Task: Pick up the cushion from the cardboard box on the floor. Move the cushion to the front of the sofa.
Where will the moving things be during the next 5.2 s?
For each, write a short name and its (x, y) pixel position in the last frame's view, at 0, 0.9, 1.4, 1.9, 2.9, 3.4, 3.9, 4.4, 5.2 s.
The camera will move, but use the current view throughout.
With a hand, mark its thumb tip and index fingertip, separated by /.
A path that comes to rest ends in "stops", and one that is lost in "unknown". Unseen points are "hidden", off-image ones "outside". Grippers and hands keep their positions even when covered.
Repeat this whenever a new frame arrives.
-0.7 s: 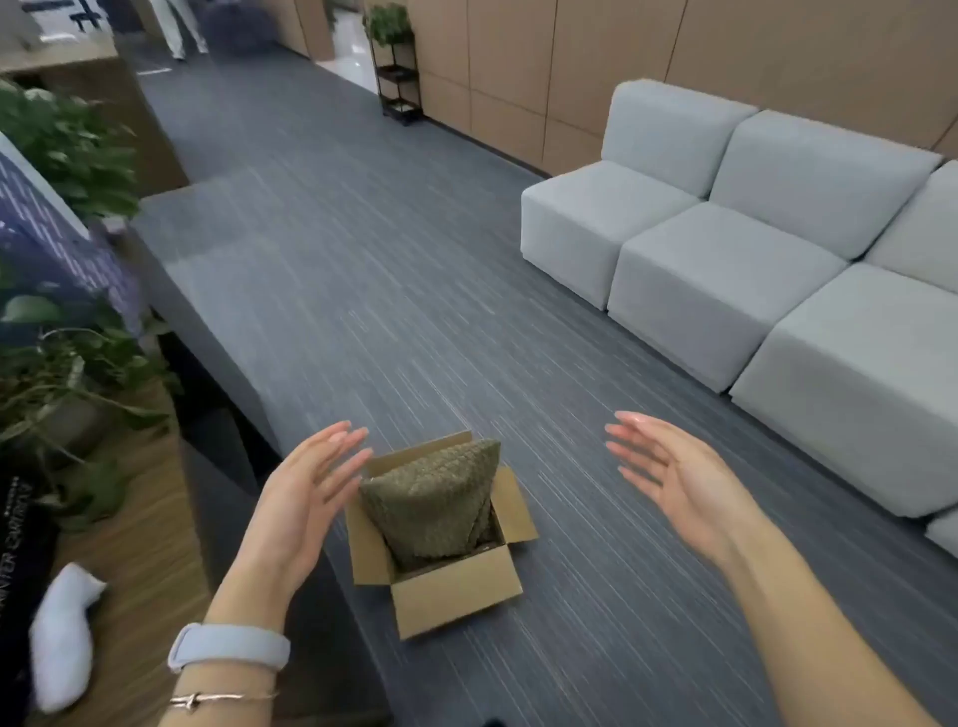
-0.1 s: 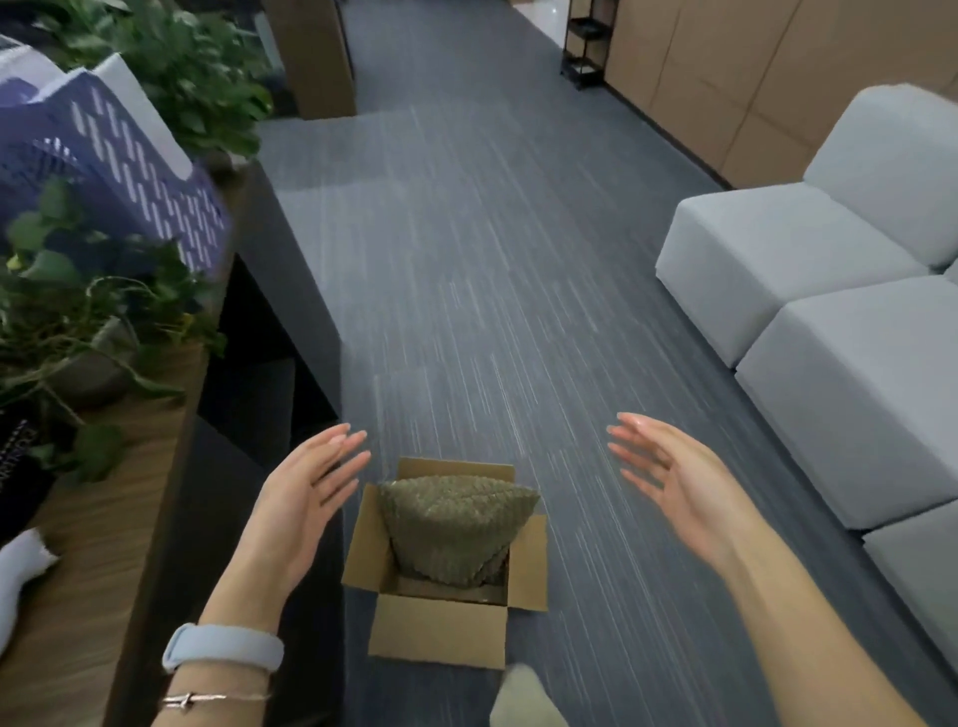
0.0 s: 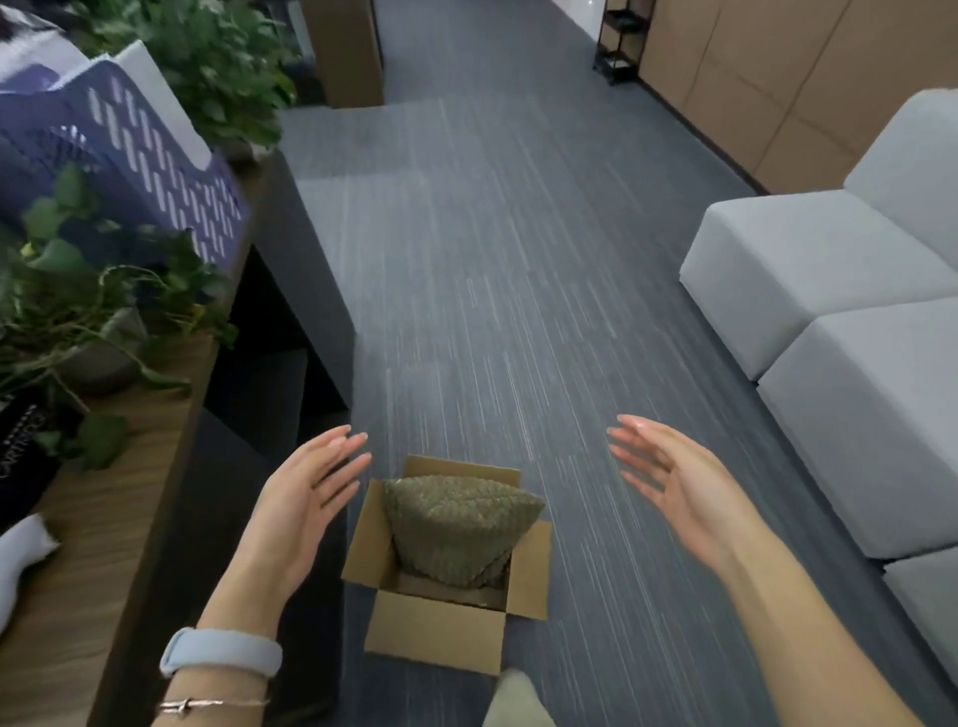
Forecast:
olive green textured cushion: (460, 528) (460, 528) (461, 531) (461, 528) (478, 403) (598, 352) (873, 393) outside outside
left hand: (338, 441)/(350, 420) (391, 503)/(392, 489) (403, 532)/(389, 512) (421, 535)/(403, 510) (379, 347)/(377, 348) (473, 229)/(472, 240) (794, 237)/(773, 246) outside (937, 43)/(920, 57)
right hand: (633, 427)/(613, 419) (531, 490)/(525, 485) (502, 539)/(518, 508) (488, 536)/(499, 517) (560, 358)/(569, 343) (771, 293)/(791, 286) outside outside outside

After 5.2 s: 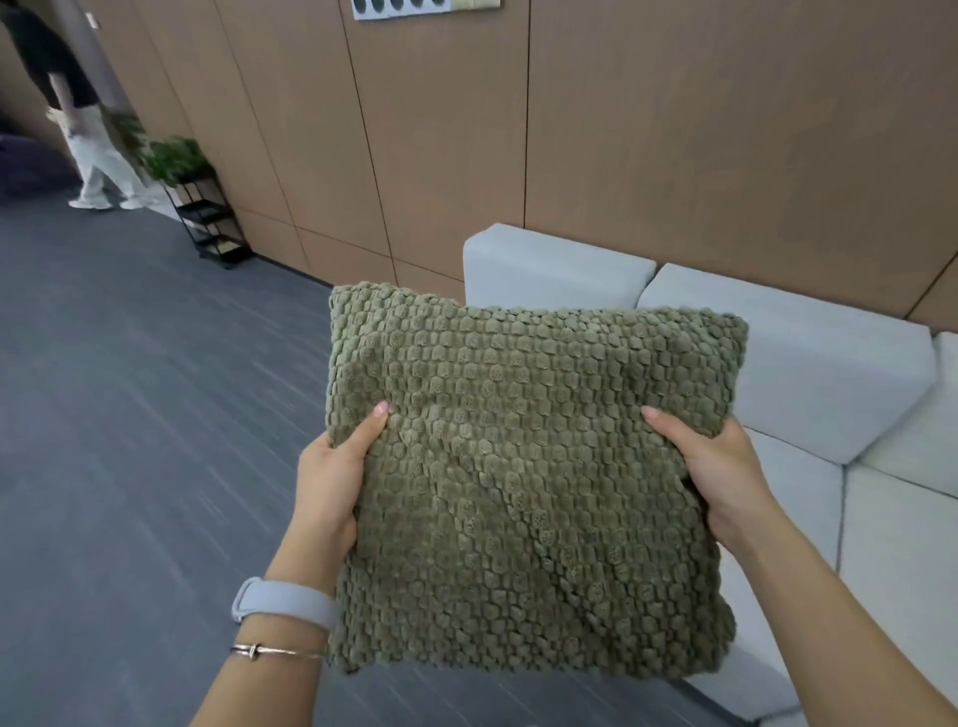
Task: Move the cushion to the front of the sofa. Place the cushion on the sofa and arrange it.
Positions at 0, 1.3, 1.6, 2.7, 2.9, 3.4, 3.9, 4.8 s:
olive green textured cushion: (530, 484) (449, 263) (467, 265) (522, 318) (521, 317) (509, 314) (509, 306) (517, 316)
left hand: (392, 402)/(390, 410) (412, 218)/(412, 225) (437, 226)/(437, 232) (486, 294)/(486, 296) (483, 290)/(485, 291) (484, 269)/(488, 278) (479, 261)/(481, 264) (486, 344)/(498, 317)
right hand: (643, 404)/(664, 389) (506, 243)/(527, 245) (520, 249)/(541, 254) (546, 319)/(563, 319) (544, 320)/(557, 323) (557, 289)/(568, 300) (570, 284)/(574, 287) (496, 340)/(498, 324)

